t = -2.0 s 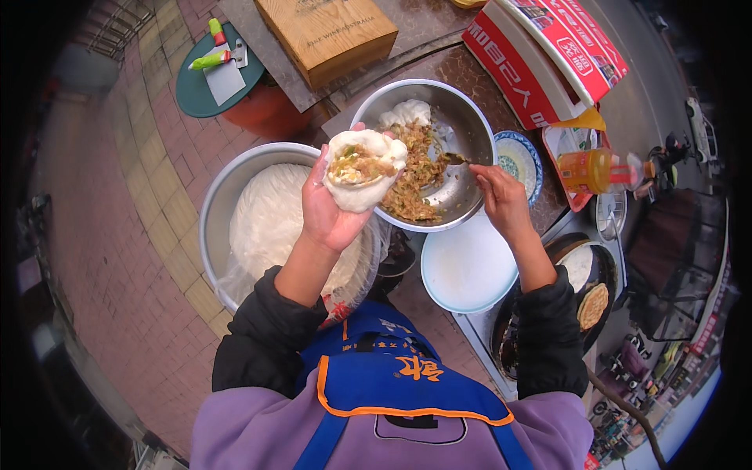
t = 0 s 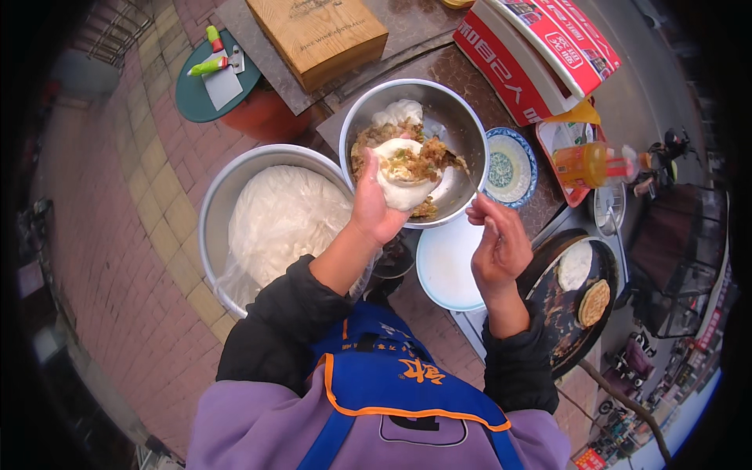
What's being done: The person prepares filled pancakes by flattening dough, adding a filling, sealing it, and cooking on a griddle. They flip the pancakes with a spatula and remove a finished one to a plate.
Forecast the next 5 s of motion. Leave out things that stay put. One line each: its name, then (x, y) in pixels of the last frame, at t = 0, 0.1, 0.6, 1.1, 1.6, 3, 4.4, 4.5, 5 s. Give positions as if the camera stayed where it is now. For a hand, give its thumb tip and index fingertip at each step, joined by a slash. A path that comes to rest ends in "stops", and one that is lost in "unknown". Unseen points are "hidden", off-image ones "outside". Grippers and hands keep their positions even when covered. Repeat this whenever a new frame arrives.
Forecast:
filled dough wrapper: (403, 174) (413, 168) (397, 174) (344, 232) (281, 301) (220, 302) (242, 295) (242, 310) (248, 337)
metal spoon: (461, 170) (429, 185) (479, 177) (436, 174) stops
left hand: (370, 148)/(409, 136) (376, 147)/(412, 134) (366, 147)/(401, 137) (301, 207)/(347, 185) (237, 281)/(279, 253) (177, 261)/(246, 224) (178, 268)/(248, 231) (179, 277)/(257, 247) (194, 337)/(248, 271)
right hand: (486, 214)/(480, 195) (446, 230)/(438, 211) (510, 205)/(498, 190) (373, 221)/(365, 210) (296, 293)/(287, 275) (248, 331)/(221, 325) (257, 317)/(262, 294) (252, 330)/(260, 309) (252, 331)/(261, 314)

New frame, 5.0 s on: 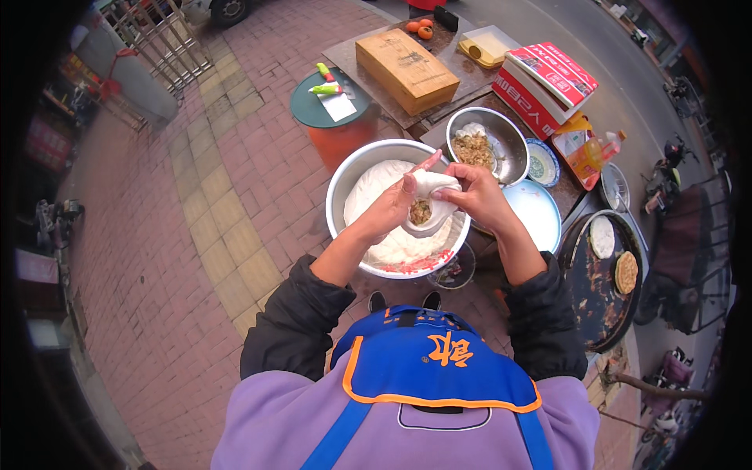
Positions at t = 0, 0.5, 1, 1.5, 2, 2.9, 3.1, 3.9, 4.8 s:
filled dough wrapper: (428, 204) (430, 189) (424, 205) (425, 217) (427, 218) (401, 230) (379, 227) (424, 206) (418, 213)
small dough scrap: hidden hidden hidden hidden hidden (429, 209) (466, 179) (468, 131) hidden
left hand: (408, 176)/(436, 158) (395, 122)/(422, 133) (398, 173)/(422, 179) (410, 187)/(424, 192) (413, 187)/(432, 190) (416, 233)/(418, 222) (392, 222)/(395, 216) (438, 200)/(402, 161) (395, 183)/(427, 186)
right hand: (433, 198)/(438, 189) (443, 185)/(445, 179) (441, 200)/(439, 183) (438, 201)/(436, 199) (442, 218)/(442, 203) (419, 220)/(417, 208) (454, 193)/(446, 179) (437, 188)/(405, 182) (429, 219)/(432, 206)

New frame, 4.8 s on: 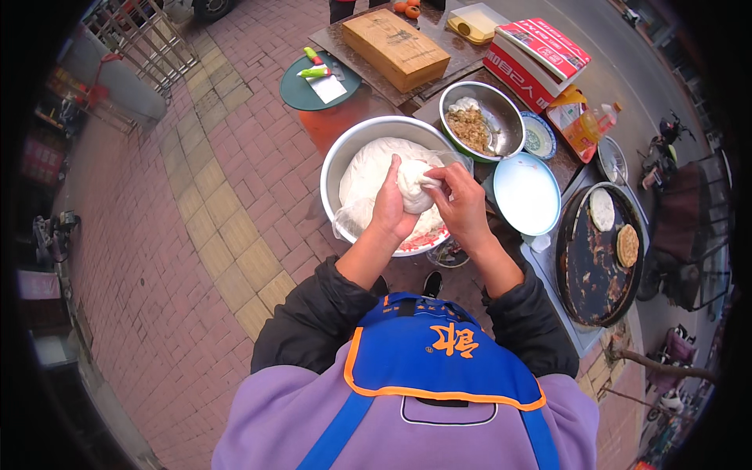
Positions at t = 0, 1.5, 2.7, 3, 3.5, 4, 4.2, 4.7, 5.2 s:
filled dough wrapper: (415, 186) (427, 144) (405, 175) (405, 180) (406, 202) (367, 208) (366, 199) (439, 177) (540, 211)
left hand: (390, 156)/(423, 158) (384, 94)/(418, 110) (376, 142)/(409, 145) (388, 151)/(410, 150) (421, 195)/(425, 187) (361, 192)/(371, 190) (361, 177)/(368, 180) (458, 189)/(454, 148) (548, 201)/(552, 195)
right hand: (427, 191)/(429, 177) (450, 142)/(448, 140) (411, 173)/(417, 146) (414, 172)/(416, 162) (416, 186)/(414, 176) (410, 213)/(409, 206) (406, 208)/(407, 203) (466, 165)/(443, 154) (561, 205)/(542, 187)

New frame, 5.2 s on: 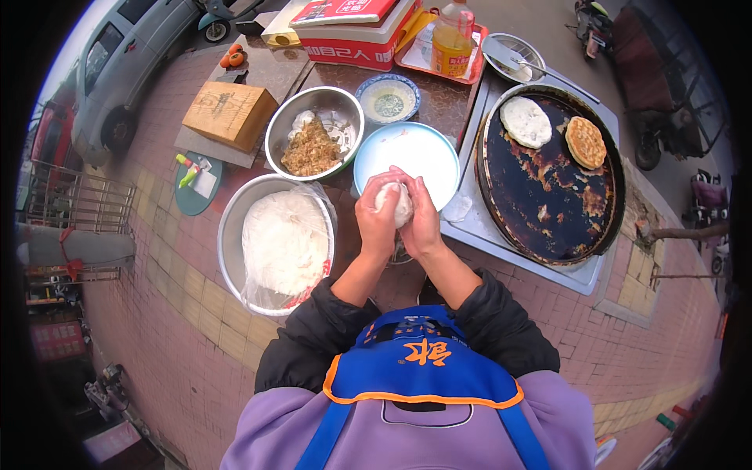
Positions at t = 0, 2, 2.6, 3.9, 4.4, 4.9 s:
filled dough wrapper: (394, 203) (491, 206) (414, 173) (411, 178) (404, 187) (405, 180)
left hand: (391, 190)/(398, 177) (436, 178)/(449, 159) (400, 162)/(409, 155) (407, 199)/(397, 154) (400, 208)/(406, 175) (408, 218)/(436, 174)
right hand: (423, 177)/(390, 169) (523, 182)/(489, 181) (410, 184)/(407, 164) (426, 184)/(429, 174) (411, 214)/(410, 191) (522, 105)/(523, 100)

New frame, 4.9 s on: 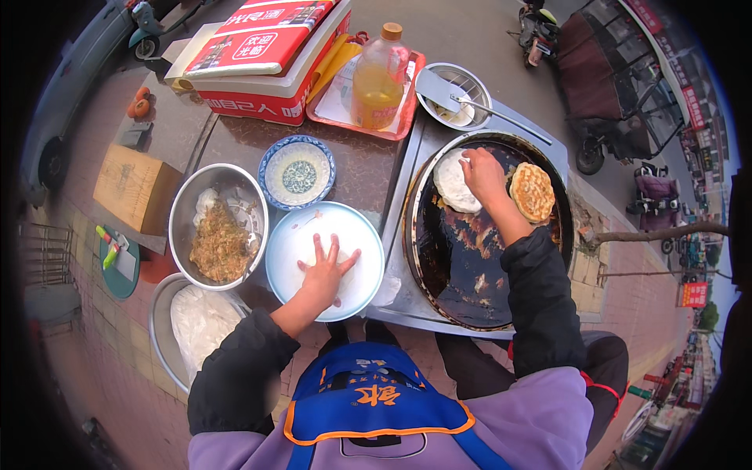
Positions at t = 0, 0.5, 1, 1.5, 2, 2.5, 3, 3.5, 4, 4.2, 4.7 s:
long-handled metal spatula: (476, 105) (472, 105) (541, 203) (537, 257) (558, 246) (589, 223) (527, 287) (496, 260) (534, 234) (529, 239) (487, 272)
golden-brown pancake: (532, 193) (532, 193) (532, 193) (532, 193) (538, 181) (549, 170) (531, 191) stops
pale white pancake: (457, 181) (457, 181) (457, 181) (457, 181) (457, 181) (457, 181) (457, 181) (465, 181) (472, 173) (473, 177) (474, 181)
left hand: (333, 305)/(360, 253) (328, 298)/(358, 255) (334, 294)/(359, 246) (334, 296)/(361, 242) (331, 295)/(360, 238) stops
right hand: (461, 163)/(464, 156) (472, 104)/(473, 106) (554, 211)/(557, 217) (541, 278)/(543, 274) (549, 220)/(549, 232) (578, 202)/(579, 211) (520, 262)/(522, 278) (483, 230)/(486, 245) (520, 209)/(523, 214) (522, 217)/(525, 224) (477, 245)/(479, 261)

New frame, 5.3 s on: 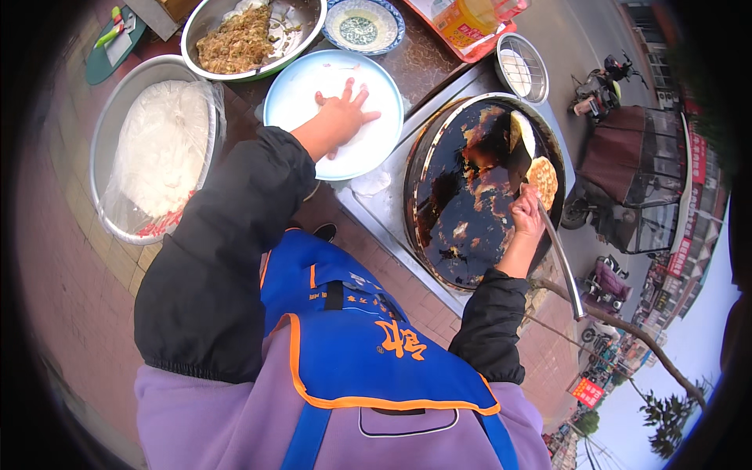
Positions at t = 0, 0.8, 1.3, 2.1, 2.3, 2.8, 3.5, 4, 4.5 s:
filled dough wrapper: (340, 116) (332, 116) (322, 113) (324, 109) (323, 110) (324, 114) (336, 119) (334, 117) (323, 117)
long-handled metal spatula: (539, 207) (487, 241) (475, 179) (473, 291) (474, 264) (484, 213) (575, 242) (532, 238) (502, 210)
golden-brown pancake: (542, 182) (542, 182) (542, 182) (542, 182) (542, 182) (542, 182) (559, 185) (541, 185) (538, 181)
pale white pancake: (523, 136) (519, 142) (519, 136) (518, 243) stops
left hand: (321, 152)/(377, 116) (317, 156)/(372, 114) (306, 155)/(360, 112) (306, 149)/(359, 103) (304, 149)/(358, 104) (307, 154)/(362, 109) (318, 155)/(378, 113) (319, 157)/(376, 114) (308, 159)/(362, 114)
right hand: (539, 187)/(539, 193) (490, 216)/(485, 231) (498, 151)/(485, 162) (484, 268)/(477, 283) (485, 243)/(475, 259) (499, 194)/(491, 203) (568, 233)/(569, 222) (531, 214)/(529, 223) (523, 190)/(515, 196)

